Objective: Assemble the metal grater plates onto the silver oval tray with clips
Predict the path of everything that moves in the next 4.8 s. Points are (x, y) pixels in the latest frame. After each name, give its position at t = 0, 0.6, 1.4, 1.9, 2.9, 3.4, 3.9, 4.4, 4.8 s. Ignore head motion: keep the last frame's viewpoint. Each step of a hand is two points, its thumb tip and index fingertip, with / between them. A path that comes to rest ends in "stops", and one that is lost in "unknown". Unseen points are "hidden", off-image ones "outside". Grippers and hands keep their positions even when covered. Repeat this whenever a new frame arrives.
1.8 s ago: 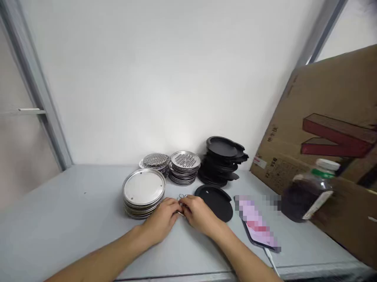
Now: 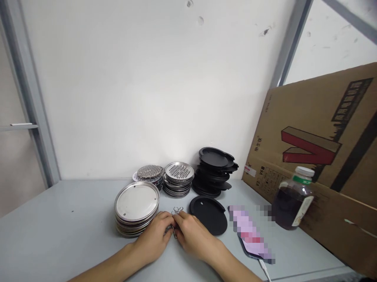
left hand: (170, 230)/(177, 230) (168, 230)/(177, 228) (164, 199)/(169, 199) (164, 197)/(170, 199) (176, 211)/(174, 214) (173, 207)/(174, 217) (174, 209)/(173, 217) stops
right hand: (179, 229)/(174, 227) (178, 230)/(174, 226) (188, 195)/(185, 198) (193, 192)/(183, 198) (184, 199)/(185, 207) stops

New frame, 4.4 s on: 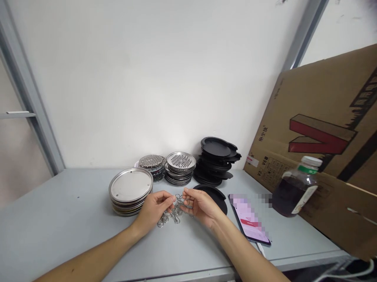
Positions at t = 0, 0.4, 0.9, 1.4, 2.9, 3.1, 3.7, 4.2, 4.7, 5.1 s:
silver metal tray: (131, 185) (131, 185) (131, 185) (131, 185) (131, 182) (131, 181) (157, 173) (180, 210) (173, 225) (177, 230)
left hand: (176, 197)/(175, 204) (176, 197)/(175, 205) (178, 201)/(178, 201) (177, 202)/(179, 201) (149, 185)/(148, 189) (148, 183)/(146, 189) (169, 187)/(171, 189) (181, 221)/(185, 209) (163, 201)/(174, 196) (164, 207)/(174, 206)
right hand: (184, 188)/(184, 195) (185, 188)/(185, 195) (184, 190)/(185, 193) (184, 190)/(184, 193) (185, 189)/(183, 192) (185, 189)/(183, 192) (190, 180)/(184, 187) (187, 189)/(185, 187) (181, 200)/(181, 199) (182, 202)/(179, 206)

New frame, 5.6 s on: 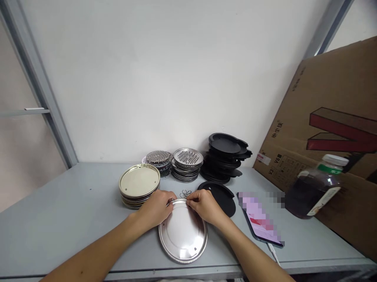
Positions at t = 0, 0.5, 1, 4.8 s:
silver metal tray: (183, 230) (181, 230) (181, 231) (210, 201)
right hand: (189, 202)/(185, 207) (190, 201)/(187, 210) (190, 203)/(185, 207) (196, 176)/(209, 187)

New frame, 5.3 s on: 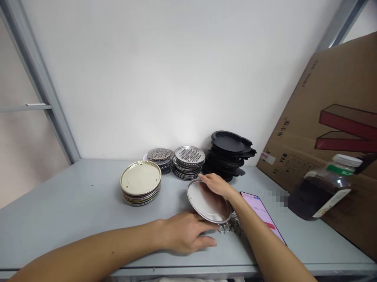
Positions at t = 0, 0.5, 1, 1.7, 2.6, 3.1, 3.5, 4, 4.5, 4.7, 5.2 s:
silver metal tray: (209, 201) (190, 219) (179, 217) (175, 222) (178, 223) stops
left hand: (217, 245)/(224, 230) (174, 196)/(180, 190) (168, 187)/(172, 189) (166, 198)/(169, 199) (176, 194)/(178, 184) (165, 177)/(168, 180) (168, 179)/(168, 183) (162, 174)/(154, 189) stops
right hand: (199, 174)/(204, 187) (190, 183)/(192, 195) (188, 195)/(182, 197) (186, 193)/(183, 193) (188, 183)/(181, 181) (202, 174)/(199, 182) (199, 173)/(204, 188) (202, 176)/(209, 188) stops

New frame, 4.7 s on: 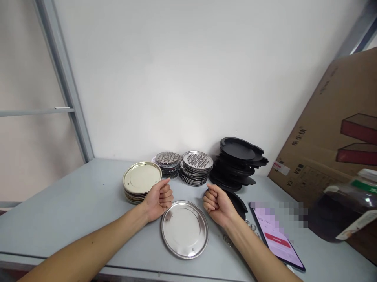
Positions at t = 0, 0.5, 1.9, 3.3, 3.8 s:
left hand: (170, 179)/(159, 193) (171, 180)/(162, 191) (172, 183)/(165, 190) (170, 162)/(169, 161) (171, 163)/(171, 161)

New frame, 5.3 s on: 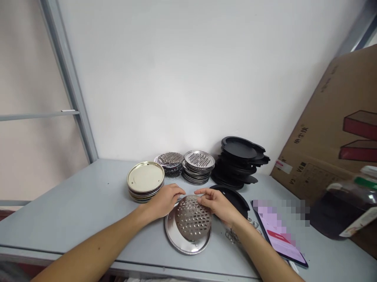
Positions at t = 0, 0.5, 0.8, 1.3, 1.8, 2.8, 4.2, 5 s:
perforated metal grater plate: (193, 218) (190, 219) (189, 222) (190, 226) (190, 226) (191, 229) (189, 225) (188, 224)
left hand: (180, 195)/(187, 196) (175, 200)/(183, 199) (175, 202)/(181, 199) (175, 204)/(181, 201) (182, 200)/(182, 198) (197, 270)/(208, 232) (175, 203)/(185, 204) (175, 203)/(185, 205)
right hand: (196, 199)/(195, 195) (196, 204)/(193, 197) (195, 205)/(192, 200) (194, 207)/(191, 207) (193, 205)/(190, 204) (200, 203)/(194, 202) (196, 206)/(189, 206) (195, 213)/(187, 208)

